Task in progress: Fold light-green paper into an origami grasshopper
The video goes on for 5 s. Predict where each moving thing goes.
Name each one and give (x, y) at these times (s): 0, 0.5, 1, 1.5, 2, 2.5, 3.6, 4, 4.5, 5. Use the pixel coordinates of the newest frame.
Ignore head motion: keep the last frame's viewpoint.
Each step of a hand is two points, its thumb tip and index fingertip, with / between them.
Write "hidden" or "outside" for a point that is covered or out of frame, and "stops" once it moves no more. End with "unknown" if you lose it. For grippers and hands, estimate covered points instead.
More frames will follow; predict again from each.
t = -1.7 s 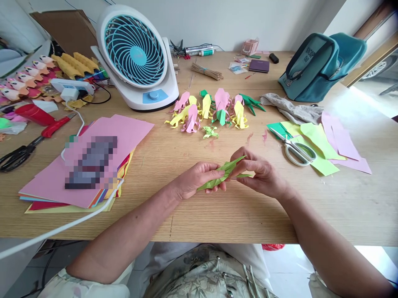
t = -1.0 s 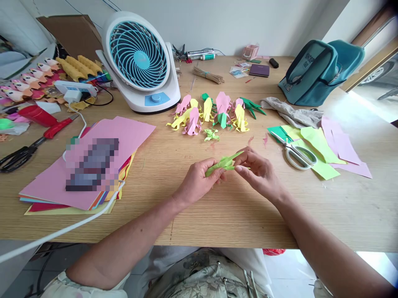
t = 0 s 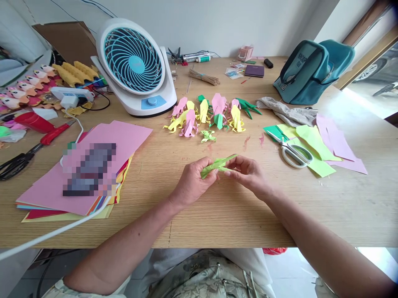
light-green folded origami paper: (218, 166) (220, 166) (219, 166) (219, 169) (219, 171) (222, 173) (220, 167) (220, 171) (217, 168) (216, 166)
left hand: (216, 171)/(216, 175) (223, 173)/(220, 174) (219, 172)/(216, 176) (218, 176)/(211, 179) (223, 176)/(214, 180) (227, 179)/(215, 183) (221, 174)/(210, 178) (223, 177)/(211, 180) (222, 174)/(209, 177) (224, 169)/(211, 174)
right hand: (223, 173)/(224, 169) (221, 169)/(225, 172) (221, 173)/(224, 174) (223, 176)/(226, 177) (224, 176)/(230, 178) (230, 180)/(235, 184) (231, 171)/(229, 173) (234, 174)/(240, 180) (234, 169)/(236, 173) (232, 174)/(228, 167)

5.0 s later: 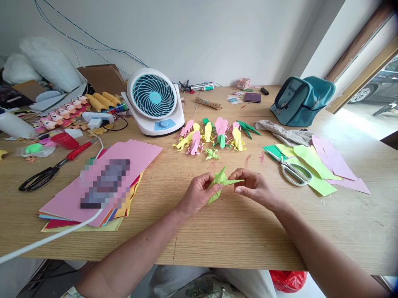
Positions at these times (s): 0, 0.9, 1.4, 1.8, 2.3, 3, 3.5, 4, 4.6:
light-green folded origami paper: (220, 181) (223, 183) (222, 184) (224, 182) (225, 183) (226, 186) (225, 185) stops
left hand: (226, 185)/(215, 189) (228, 188)/(220, 188) (224, 185)/(219, 185) (225, 185)/(218, 185) (217, 180)/(217, 179) (221, 187)/(222, 187) (218, 187)/(221, 188) (218, 187)/(223, 187) (215, 184)/(221, 187)
right hand: (234, 189)/(231, 183) (225, 181)/(226, 182) (224, 186)/(230, 186) (220, 190)/(227, 188) (220, 191)/(228, 190) (224, 193)/(229, 191) (225, 190)/(230, 192) (226, 192)/(231, 190) (224, 189)/(228, 191)

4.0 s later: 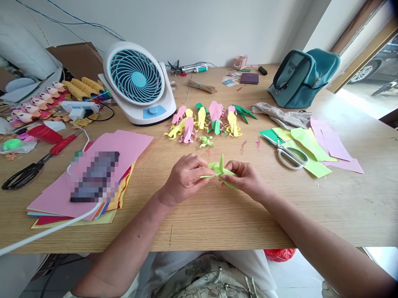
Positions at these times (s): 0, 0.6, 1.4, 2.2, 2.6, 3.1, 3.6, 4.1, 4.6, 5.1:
left hand: (211, 175)/(216, 175) (208, 172)/(215, 175) (209, 171)/(211, 174) (212, 172)/(212, 176) (210, 172)/(208, 161) (217, 172)/(213, 174) (218, 171)/(212, 171) (217, 170)/(211, 175) (210, 164)/(205, 171) (203, 156)/(199, 165)
right hand: (219, 180)/(225, 178) (217, 177)/(222, 178) (216, 176)/(222, 179) (216, 176)/(220, 178) (218, 170)/(222, 172) (211, 176)/(217, 177) (215, 175)/(216, 178) (212, 176)/(213, 181) (213, 176)/(216, 181) (215, 173)/(220, 181)

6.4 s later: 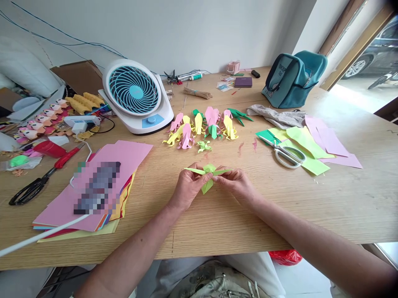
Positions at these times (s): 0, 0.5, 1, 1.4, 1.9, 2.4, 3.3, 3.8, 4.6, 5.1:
right hand: (213, 181)/(213, 181) (215, 172)/(217, 175) (216, 172)/(218, 177) (213, 175)/(214, 177) (212, 180)/(215, 177) (212, 180)/(216, 178) (211, 180)/(214, 174) (210, 180)/(213, 173) (216, 174)/(217, 178) (214, 174)/(217, 176)

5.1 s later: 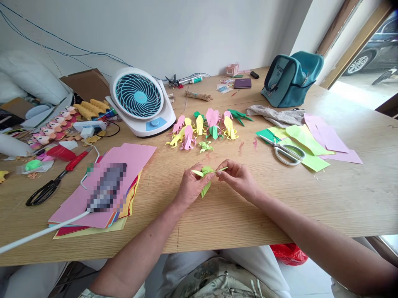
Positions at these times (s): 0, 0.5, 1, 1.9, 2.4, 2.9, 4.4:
light-green folded origami paper: (206, 176) (206, 176) (204, 175) (214, 178) (213, 173) (211, 175) (205, 174)
left hand: (215, 173)/(210, 178) (217, 174)/(209, 180) (214, 171)/(206, 178) (215, 179)/(218, 176) (218, 176)/(216, 173) (218, 174)/(213, 176) (218, 176)/(211, 176)
right hand: (215, 172)/(219, 174) (216, 172)/(219, 173) (217, 169)/(220, 167) (216, 182)/(216, 190) (216, 175)/(218, 174) (215, 173)/(218, 175) (219, 171)/(217, 173)

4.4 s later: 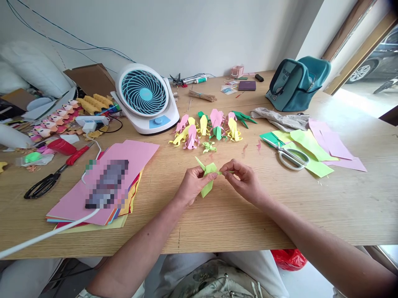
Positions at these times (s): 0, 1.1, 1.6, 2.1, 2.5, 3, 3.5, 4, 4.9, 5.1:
left hand: (222, 176)/(215, 177) (226, 185)/(215, 186) (221, 182)/(211, 186) (225, 183)/(213, 185) (228, 184)/(213, 187) (225, 183)/(210, 186) (218, 181)/(213, 186) (222, 182)/(217, 186) (225, 182)/(215, 187) (224, 179)/(214, 183)
right hand: (223, 172)/(221, 174) (226, 187)/(219, 186) (225, 186)/(220, 187) (226, 185)/(222, 185) (225, 186)/(220, 185) (225, 186)/(222, 187) (221, 181)/(225, 181) (221, 181)/(225, 175) (221, 178)/(225, 170) (228, 175)/(226, 171)

